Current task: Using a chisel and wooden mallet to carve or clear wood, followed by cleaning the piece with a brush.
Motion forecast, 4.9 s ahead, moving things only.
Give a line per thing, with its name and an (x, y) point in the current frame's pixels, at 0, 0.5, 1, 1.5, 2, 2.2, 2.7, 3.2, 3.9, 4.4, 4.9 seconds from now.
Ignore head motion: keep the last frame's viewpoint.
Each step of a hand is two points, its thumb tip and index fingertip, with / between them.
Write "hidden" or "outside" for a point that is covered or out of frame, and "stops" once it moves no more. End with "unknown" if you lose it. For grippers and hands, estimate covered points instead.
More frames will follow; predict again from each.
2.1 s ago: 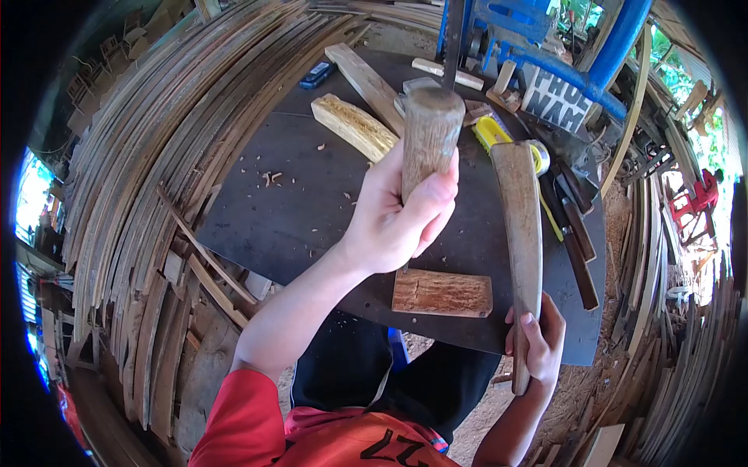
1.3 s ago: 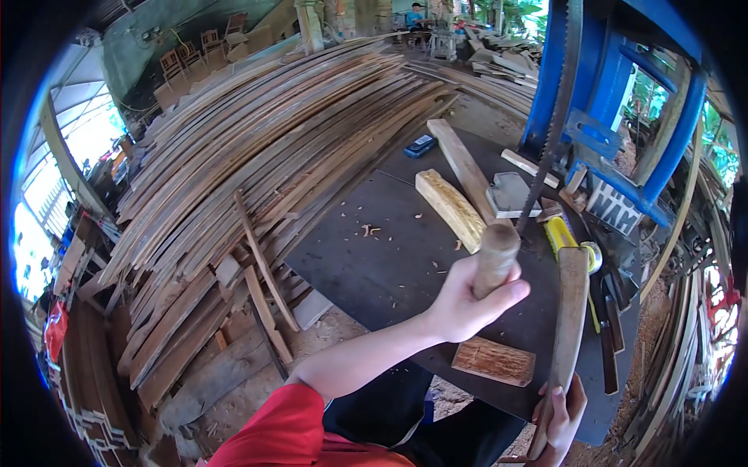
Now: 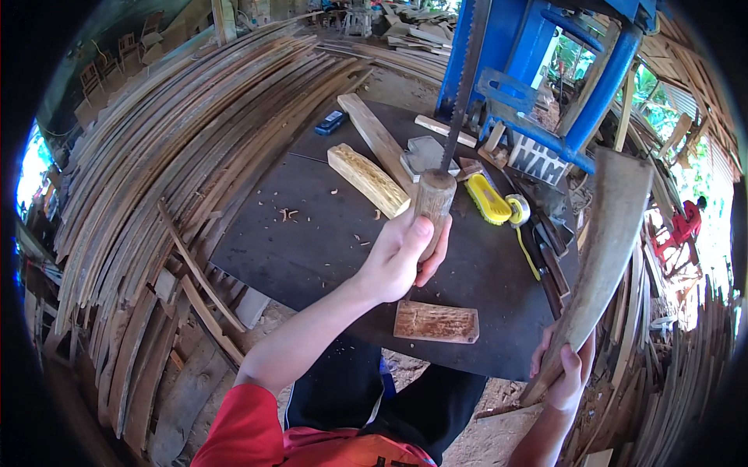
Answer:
wooden-handled chisel: (430, 219) (450, 238) (455, 231) (446, 242) (430, 243) (424, 247) (399, 251) (316, 257) (341, 265) (376, 256) (432, 267)
long wooden mallet club: (598, 274) (549, 239) (601, 201) (557, 223) (585, 228) (540, 267) (472, 282) (465, 282) (469, 283) (468, 281) (501, 223)
left hand: (420, 216)/(443, 240) (450, 252)/(461, 255) (457, 242)/(462, 250) (447, 255)/(453, 261) (423, 254)/(441, 259) (407, 251)/(436, 261) (346, 234)/(409, 250) (265, 230)/(300, 223) (294, 248)/(322, 233) (410, 259)/(393, 239) (460, 281)/(447, 253)
right hand: (574, 343)/(568, 306) (576, 334)/(602, 292) (613, 324)/(627, 286) (596, 330)/(621, 282) (586, 341)/(593, 315) (535, 330)/(531, 321) (464, 338)/(489, 310) (463, 343)/(486, 316) (463, 343)/(486, 313) (466, 342)/(486, 315) (544, 329)/(591, 259)

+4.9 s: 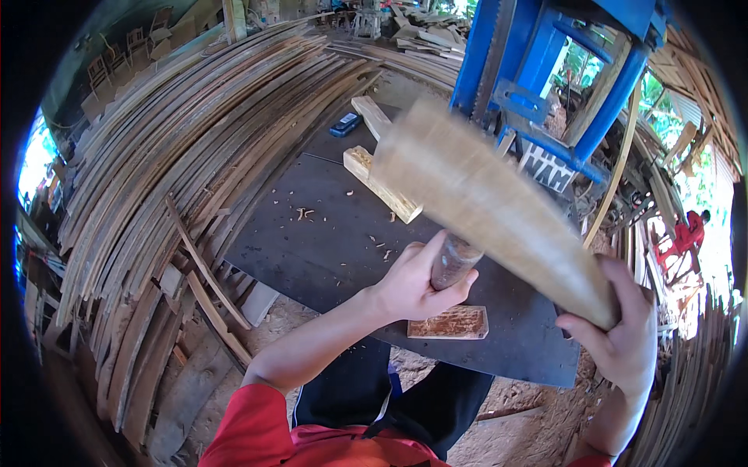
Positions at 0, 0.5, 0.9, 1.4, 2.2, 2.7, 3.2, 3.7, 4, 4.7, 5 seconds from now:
wooden-handled chisel: (448, 269) (453, 263) (448, 269) (326, 267) (383, 231) (411, 221) (416, 224) (409, 218) (406, 213) (403, 208) (403, 206)
long wooden mallet club: (514, 228) (538, 216) (528, 235) (500, 293) stops
left hand: (474, 281)/(462, 255) (473, 278)/(459, 257) (475, 281)/(465, 261) (349, 258)/(346, 268) (401, 245)/(390, 244) (436, 228)/(425, 238) (442, 232)/(429, 243) (433, 218)/(416, 236) (426, 207)/(414, 226) (422, 195)/(410, 220) (426, 193)/(411, 220)
right hand: (552, 326)/(596, 262) (565, 334)/(610, 265) (556, 346)/(600, 285) (495, 337)/(495, 332) (493, 332)/(493, 329) stops

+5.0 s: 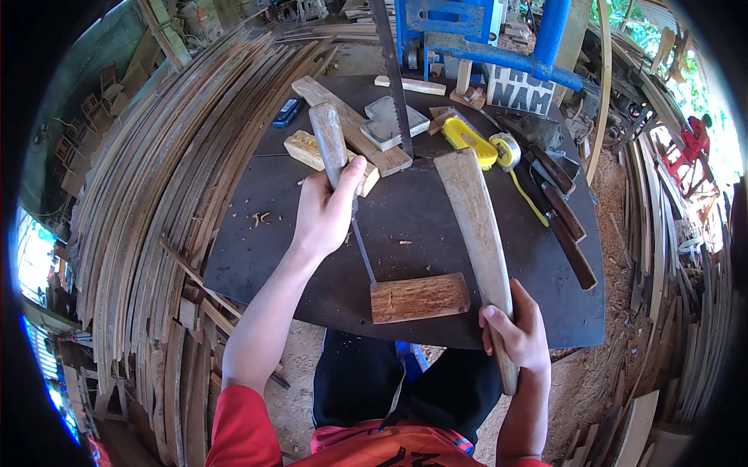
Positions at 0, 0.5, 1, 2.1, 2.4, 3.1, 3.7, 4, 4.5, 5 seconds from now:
wooden-handled chisel: (340, 182) (347, 182) (344, 184) (373, 200) (408, 239) (430, 268) (403, 362) (324, 349) (339, 220) (380, 257)
long wooden mallet club: (484, 248) (485, 247) (486, 246) (496, 240) (637, 90) (591, 208) (577, 314) (565, 301) (518, 256) (527, 260)
reddish-brown carved wood block: (420, 298) (420, 298) (420, 298) (420, 298) (420, 298) (420, 298) (414, 281) stops
left hand: (360, 160)/(356, 195) (367, 163)/(360, 196) (366, 162)/(356, 198) (401, 214)/(387, 229) (428, 247)/(406, 232) (445, 287)/(418, 246) (430, 346)/(418, 330) (355, 343)/(338, 321) (358, 234)/(343, 230) (369, 263)/(369, 250)
right hand: (486, 307)/(487, 294) (486, 307)/(487, 295) (487, 307)/(488, 296) (497, 295)/(502, 286) (624, 267)/(627, 196) (579, 377)/(631, 302) (558, 404)/(576, 369) (553, 377)/(558, 352) (513, 306)/(511, 299) (517, 301)/(516, 302)

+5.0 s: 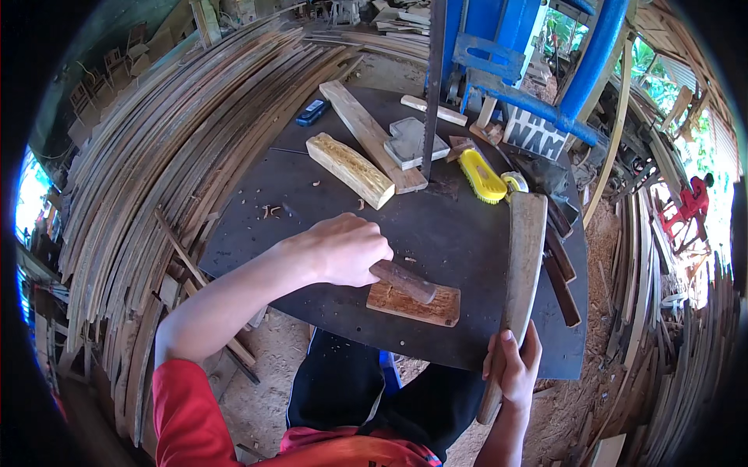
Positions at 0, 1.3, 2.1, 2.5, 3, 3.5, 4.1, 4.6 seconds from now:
wooden-handled chisel: (383, 270) (380, 264) (382, 291) (392, 293) (387, 261) (380, 260) (389, 264) (303, 192)
long wooden mallet club: (520, 292) (514, 291) (514, 290) (514, 291) (512, 291) (511, 290) (512, 293) (502, 287)
left hand: (372, 273)/(373, 260) (366, 262)/(376, 260) (368, 271)/(371, 264) (378, 271)/(374, 264) (367, 255)/(365, 243) (374, 262)/(374, 258) (379, 271)/(380, 257) (344, 200)/(339, 193)
right hand: (506, 328)/(504, 329) (502, 330)/(502, 327) (501, 331)/(502, 325) (501, 331)/(502, 327) (499, 331)/(499, 327) (498, 334)/(499, 327) (497, 337)/(498, 331) (491, 337)/(494, 329)

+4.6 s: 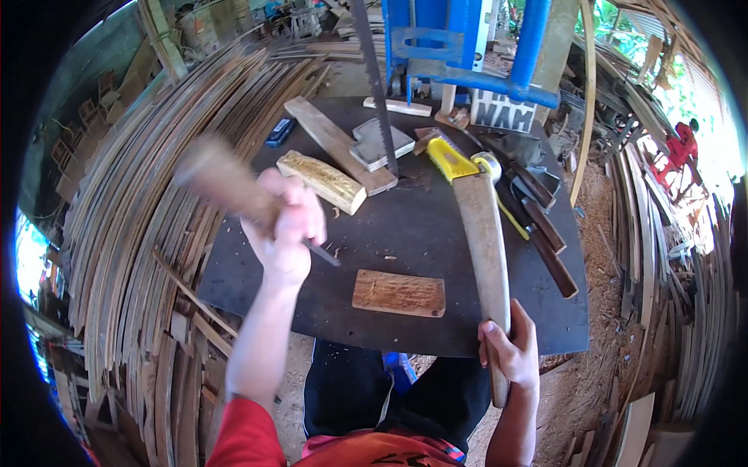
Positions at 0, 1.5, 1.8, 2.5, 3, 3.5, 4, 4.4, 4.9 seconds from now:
wooden-handled chisel: (267, 212) (379, 202) (381, 202) (369, 206) (367, 206) (379, 205) (392, 208) (397, 209) (406, 208)
long wooden mallet club: (490, 271) (488, 271) (491, 271) (489, 270) (489, 269) (523, 194) (406, 66) (390, 91) (352, 81)
left hand: (300, 214)/(302, 207) (364, 186)/(384, 187) (373, 190)/(383, 190) (368, 199)/(374, 187) (378, 191)/(380, 187) (390, 194)/(392, 194) (401, 197)/(397, 196) (407, 196)/(396, 188) (417, 195)/(405, 191)
right hand: (485, 322)/(489, 314) (485, 323)/(489, 315) (485, 322)/(490, 315) (485, 325)/(488, 314) (485, 324)/(489, 316) (532, 287)/(553, 251) (461, 106)/(453, 53) (426, 107)/(432, 58) (397, 105)/(432, 65)

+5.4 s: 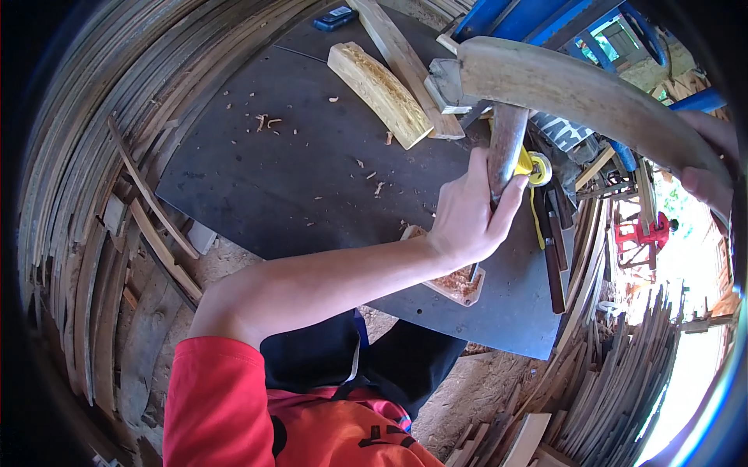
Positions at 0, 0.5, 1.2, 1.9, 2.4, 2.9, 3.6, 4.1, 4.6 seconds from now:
wooden-handled chisel: (499, 181) (502, 192) (487, 188) (493, 194) (495, 200) (493, 202) (481, 184) (404, 221) (374, 237)
long wooden mallet club: (608, 103) (603, 78) (620, 86) (633, 116) (646, 122) (643, 145) (612, 245) (518, 251) (498, 245)
left hand: (519, 180)/(498, 165) (526, 185)/(506, 170) (511, 183)/(491, 181) (513, 191)/(497, 190) (519, 196)/(500, 192) (518, 199)/(498, 196) (509, 178)/(490, 174) (400, 212)/(401, 189) (368, 213)/(358, 197)
right hand: (675, 181)/(669, 141) (672, 168)/(668, 124) (668, 160)/(662, 128) (673, 193)/(671, 154) (679, 210)/(669, 179) (663, 223)/(654, 202) (607, 320)/(594, 299) (484, 313)/(500, 275) (470, 311)/(484, 276)

